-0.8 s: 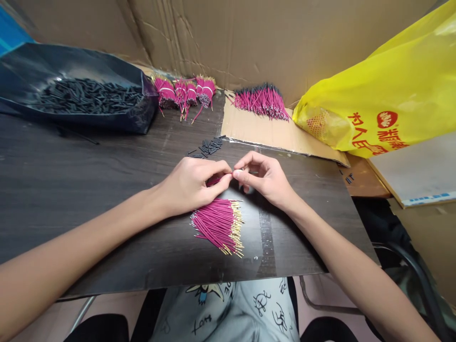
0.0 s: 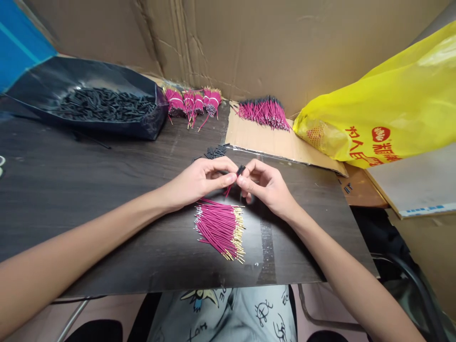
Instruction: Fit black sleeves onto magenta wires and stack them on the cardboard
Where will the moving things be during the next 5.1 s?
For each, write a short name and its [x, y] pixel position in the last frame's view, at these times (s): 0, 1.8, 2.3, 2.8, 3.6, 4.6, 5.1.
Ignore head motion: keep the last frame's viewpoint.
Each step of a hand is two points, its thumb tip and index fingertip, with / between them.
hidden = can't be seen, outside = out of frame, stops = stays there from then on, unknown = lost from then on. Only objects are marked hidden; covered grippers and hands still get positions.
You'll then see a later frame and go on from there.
bunch of magenta wires with black sleeves: [234, 181] [280, 119] [279, 118] hidden hidden hidden hidden
left hand: [242, 181]/[238, 189] [222, 190]/[224, 192] [207, 166]/[211, 166] [201, 154]/[206, 154] [206, 157]/[210, 155] stops
right hand: [236, 186]/[245, 182] [276, 108]/[284, 108] [279, 109]/[280, 111] [226, 154]/[220, 149] [220, 152]/[219, 152] [222, 153]/[221, 153] [223, 150]/[222, 154]

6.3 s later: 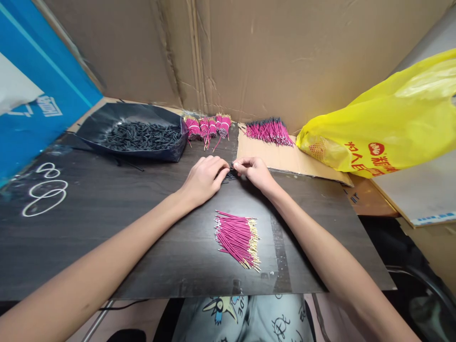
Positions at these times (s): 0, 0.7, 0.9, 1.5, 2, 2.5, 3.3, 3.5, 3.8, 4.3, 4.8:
left hand: [228, 170]/[228, 173] [230, 173]/[230, 169] [231, 172]/[230, 174] [229, 170]/[228, 173] [227, 171]/[227, 171] [225, 168]/[226, 171] [238, 178]/[237, 183] [237, 177]/[236, 182] [235, 177]/[232, 185] [239, 179]/[234, 188] [239, 179]/[232, 187]
right hand: [232, 166]/[233, 171] [230, 170]/[233, 173] [231, 173]/[230, 175] [229, 170]/[231, 174] [230, 171]/[230, 175] [236, 182]/[232, 182] [241, 178]/[238, 179] [242, 177]/[237, 178] [240, 180]/[234, 179] [243, 178]/[239, 181] [240, 180]/[235, 179]

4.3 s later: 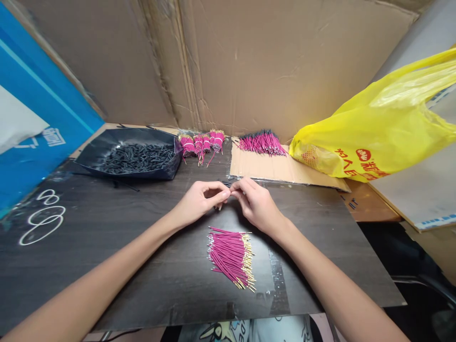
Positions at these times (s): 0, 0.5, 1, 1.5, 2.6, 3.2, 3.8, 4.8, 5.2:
left hand: [232, 194]/[227, 204] [231, 195]/[225, 202] [233, 197]/[227, 205] [229, 192]/[223, 203] [232, 194]/[226, 199] [231, 190]/[226, 195] [233, 194]/[229, 200] [232, 192]/[227, 197] [230, 187]/[225, 193]
right hand: [235, 193]/[232, 196] [232, 195]/[227, 195] [237, 194]/[232, 197] [231, 195]/[226, 194] [232, 194]/[229, 193] [219, 239]/[226, 235] [227, 231]/[229, 234] [225, 214]/[228, 217] [226, 204]/[230, 209]

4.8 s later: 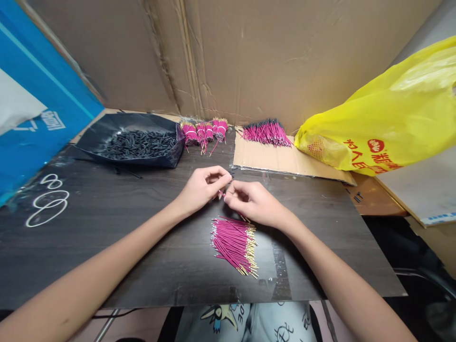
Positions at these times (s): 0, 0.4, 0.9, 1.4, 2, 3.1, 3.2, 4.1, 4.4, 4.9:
small bunch of gold-tipped magenta wires: [239, 212] [239, 205] [239, 207] hidden hidden hidden hidden [241, 176] stops
right hand: [228, 203]/[231, 206] [229, 193]/[233, 198] [227, 197]/[231, 201] [231, 219]/[233, 218] [234, 224]/[236, 224] [237, 219]/[238, 223] [237, 219]/[239, 222] [240, 174]/[247, 178] [240, 176]/[244, 179] [236, 179]/[239, 178]

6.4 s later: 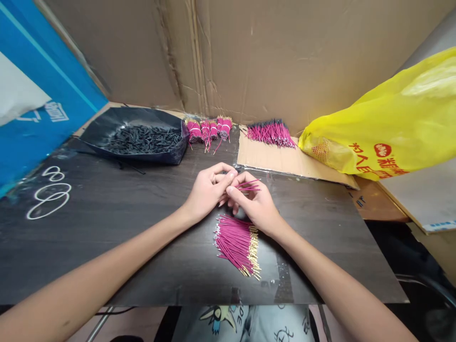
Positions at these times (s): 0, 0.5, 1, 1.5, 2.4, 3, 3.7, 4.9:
small bunch of black sleeves: [237, 172] [245, 187] [248, 190] [249, 194] [250, 197] [251, 197] [251, 197] [249, 192]
small bunch of gold-tipped magenta wires: [247, 187] [275, 179] [275, 182] [271, 185] [271, 188] [270, 189] [266, 189] [269, 186]
left hand: [242, 175]/[236, 181] [249, 187]/[245, 192] [251, 191]/[246, 198] [253, 195]/[248, 202] [254, 200]/[250, 207] [255, 200]/[250, 207] [255, 199]/[248, 206] [253, 195]/[247, 201]
right hand: [226, 192]/[232, 193] [262, 179]/[264, 183] [260, 183]/[262, 185] [258, 188]/[260, 188] [258, 192]/[260, 193] [256, 194]/[258, 194] [255, 198]/[254, 187] [258, 193]/[260, 182]

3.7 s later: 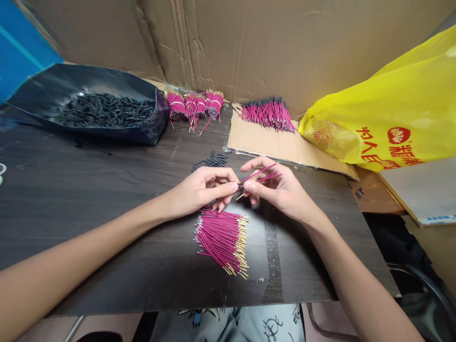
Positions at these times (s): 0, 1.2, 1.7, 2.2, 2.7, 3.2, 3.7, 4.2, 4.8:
small bunch of black sleeves: [239, 186] [238, 180] [236, 173] stops
left hand: [244, 189]/[236, 196] [242, 183]/[235, 191] [238, 174]/[232, 182] [239, 175]/[230, 182] [239, 176]/[232, 182] [236, 170]/[233, 178] [239, 171]/[234, 174] [237, 169]/[237, 170] [240, 174]/[237, 173]
right hand: [244, 188]/[243, 174] [247, 181]/[251, 169] [247, 177]/[249, 168] [246, 173]/[258, 151] [246, 173]/[247, 175] [246, 168]/[249, 175] [244, 170]/[250, 175] [243, 171]/[245, 175] [243, 174]/[244, 178]

